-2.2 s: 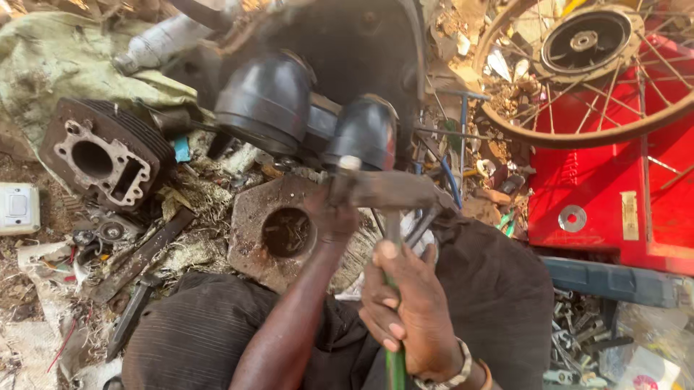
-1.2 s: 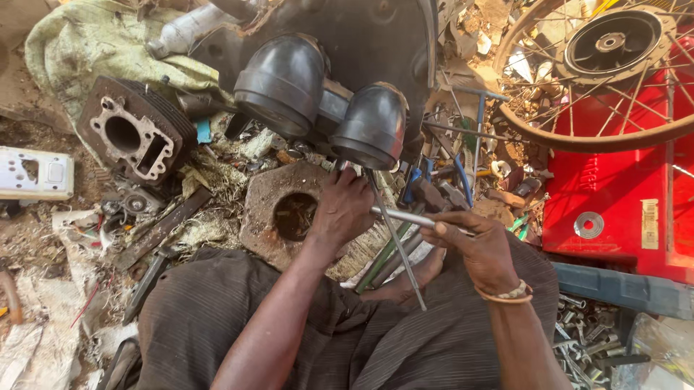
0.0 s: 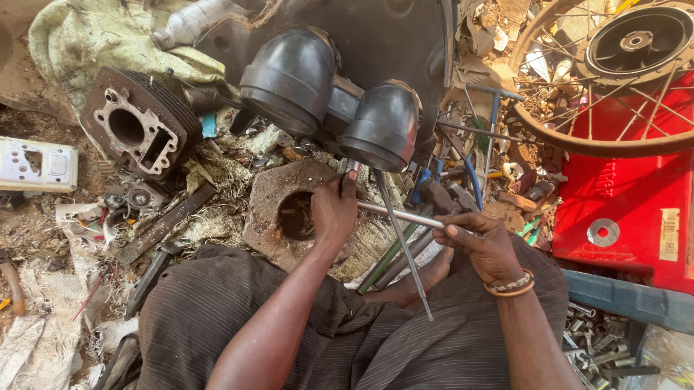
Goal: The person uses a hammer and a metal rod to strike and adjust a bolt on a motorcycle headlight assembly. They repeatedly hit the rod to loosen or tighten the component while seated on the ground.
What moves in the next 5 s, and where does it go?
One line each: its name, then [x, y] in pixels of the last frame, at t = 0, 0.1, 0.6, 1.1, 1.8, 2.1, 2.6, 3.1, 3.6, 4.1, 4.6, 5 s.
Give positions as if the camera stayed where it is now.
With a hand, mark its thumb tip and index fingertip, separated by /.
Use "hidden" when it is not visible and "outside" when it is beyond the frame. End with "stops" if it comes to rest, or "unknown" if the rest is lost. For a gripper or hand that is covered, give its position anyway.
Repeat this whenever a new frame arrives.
L-shaped metal socket wrench: [401, 216] [402, 214] [389, 221] [383, 229] [417, 219] [411, 214] [416, 213] [345, 197] [398, 227] [392, 221] [341, 212] [397, 254]
left hand: [351, 176]/[359, 193] [351, 175]/[359, 192] [355, 172]/[357, 191] [349, 177]/[348, 192] [347, 164]/[361, 181] [347, 163]/[359, 179] [350, 161]/[361, 172] [354, 190]/[364, 180] [353, 165]/[360, 173] [355, 165]/[355, 170] [360, 178]/[359, 172] [359, 157]/[361, 159]
right hand: [453, 228]/[447, 219] [451, 227]/[446, 218] [408, 239]/[414, 234] [408, 247]/[412, 241] [509, 200]/[475, 195] [505, 175]/[466, 183] [530, 184]/[496, 183] [208, 170]/[202, 157] [437, 245]/[438, 237] [433, 241]/[436, 236] [337, 232]/[339, 206] [421, 316]/[417, 301]

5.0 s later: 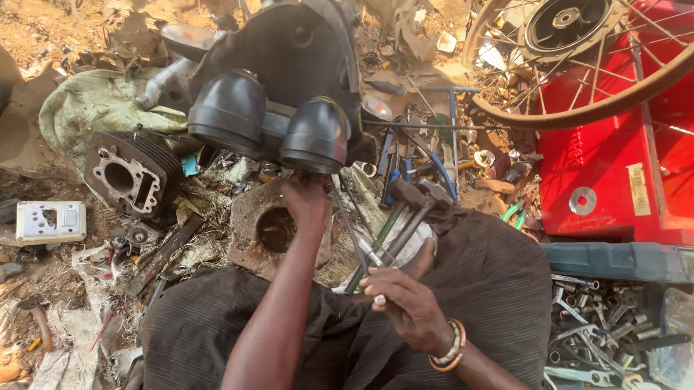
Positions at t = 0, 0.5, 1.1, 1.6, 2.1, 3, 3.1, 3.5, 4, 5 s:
L-shaped metal socket wrench: [367, 255] [368, 273] [359, 285] stops
left hand: [319, 171]/[322, 173] [298, 179]/[296, 176] [287, 166]/[291, 160] [296, 182]/[300, 178] [305, 178]/[300, 175] [306, 175]/[310, 176] [305, 177]/[312, 180] [313, 179]/[310, 178] [303, 173]/[315, 179] [307, 170]/[309, 169]
right hand: [377, 303]/[371, 289] [398, 292]/[394, 277] [459, 355]/[464, 342] [441, 260]/[436, 257] [415, 236]/[408, 231] [409, 234]/[404, 231] [409, 234]/[404, 231] [409, 232]/[404, 230] [408, 232]/[403, 230] [401, 223]/[396, 222]

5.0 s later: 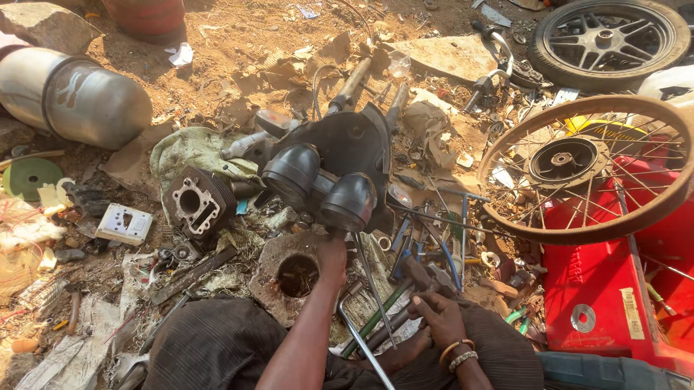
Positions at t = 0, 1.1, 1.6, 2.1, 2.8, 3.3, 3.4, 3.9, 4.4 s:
left hand: [343, 232]/[345, 232] [339, 229]/[341, 235] [332, 236]/[341, 244] [292, 274]/[293, 282] [330, 303]/[327, 283] [333, 310]/[334, 287] stops
right hand: [416, 300]/[412, 299] [415, 305]/[412, 303] [412, 305]/[410, 304] [311, 321]/[327, 317] [343, 326]/[344, 310] [348, 304]/[344, 295] [350, 304]/[347, 295] [356, 302]/[356, 294] [351, 296]/[343, 296]

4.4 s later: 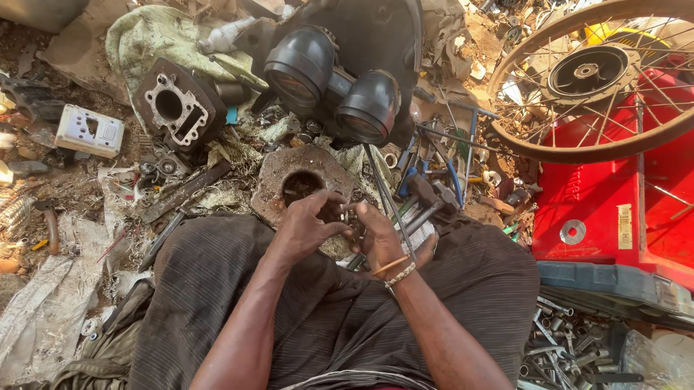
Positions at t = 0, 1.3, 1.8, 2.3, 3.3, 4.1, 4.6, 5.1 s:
small metal bolt fitting: [349, 218] [348, 212] [347, 210] [352, 215] [356, 211] [341, 250] hidden hidden
left hand: [348, 227]/[341, 205] [344, 219]/[346, 204] [345, 212]/[345, 203] [345, 208]/[344, 229] [343, 202]/[332, 214] outside unknown
right hand: [362, 211]/[352, 211] [354, 216]/[349, 208] [350, 217]/[351, 208] [344, 233]/[351, 213] [362, 226]/[364, 198] [344, 238]/[339, 231] [348, 241]/[343, 234] [378, 211]/[380, 205]

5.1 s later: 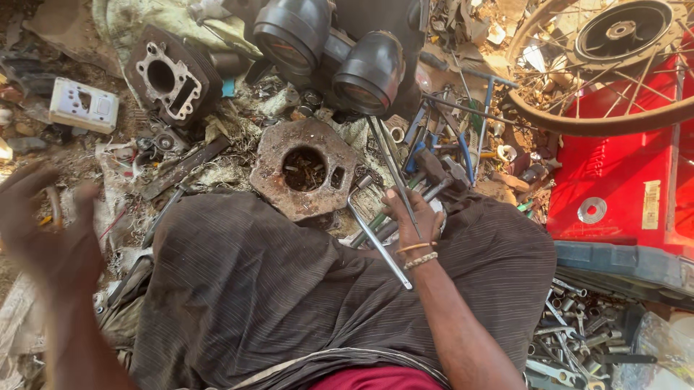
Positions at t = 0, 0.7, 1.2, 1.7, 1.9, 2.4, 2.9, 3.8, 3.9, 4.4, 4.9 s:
L-shaped metal socket wrench: [374, 241] [374, 241] [374, 241] [374, 241] [374, 241] [385, 246] [377, 233] [311, 128] [315, 121] [325, 123] [294, 85]
black motorcycle headlight and gauge assembly: [339, 39] [352, 36] [354, 38] [390, 57] stops
left hand: [99, 182]/[48, 171] [277, 62]/[289, 81] [278, 64]/[288, 77] [278, 74]/[286, 97] [220, 71]/[259, 94] [359, 219]/[373, 218] [373, 200]/[376, 190] [291, 104]/[300, 107] [294, 103]/[304, 113] [294, 100]/[299, 102] [293, 105]/[297, 106]
right hand: [386, 199]/[389, 193] [406, 89]/[466, 79] [422, 55]/[411, 61] [461, 74]/[445, 84] [486, 84]/[495, 81] [429, 246]/[448, 224] [393, 270]/[392, 247] [344, 154]/[352, 139] [346, 143]/[355, 127] [368, 134]/[380, 119] [307, 54]/[308, 36]

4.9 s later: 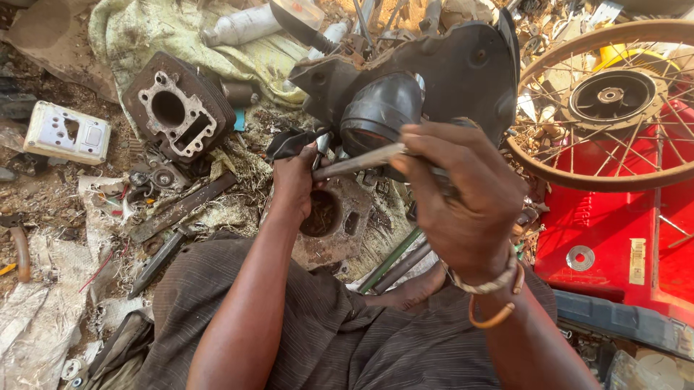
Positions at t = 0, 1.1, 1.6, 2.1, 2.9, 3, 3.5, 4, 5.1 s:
green-handled hammer: [401, 248] [401, 248] [401, 248] [401, 248] [401, 248] [401, 248] [401, 248] [423, 254] [543, 234]
L-shaped metal socket wrench: [356, 164] [337, 99] [355, 102] [362, 156] [369, 143] [365, 137] [360, 132] [347, 126] [369, 116]
left hand: [312, 146]/[314, 145] [317, 145]/[318, 145] [320, 154]/[319, 164] [319, 166]/[320, 133] [345, 166]/[340, 174] [344, 159]/[337, 168] [341, 168]/[337, 176] [329, 167]/[328, 172] [351, 154]/[339, 166]
right hand: [395, 150]/[405, 138] [351, 282]/[365, 262] [361, 133]/[394, 61] [401, 137]/[405, 116] [368, 125]/[368, 89] [365, 113]/[361, 69] [409, 281]/[407, 277] [420, 240]/[415, 249] [550, 250]/[502, 243]

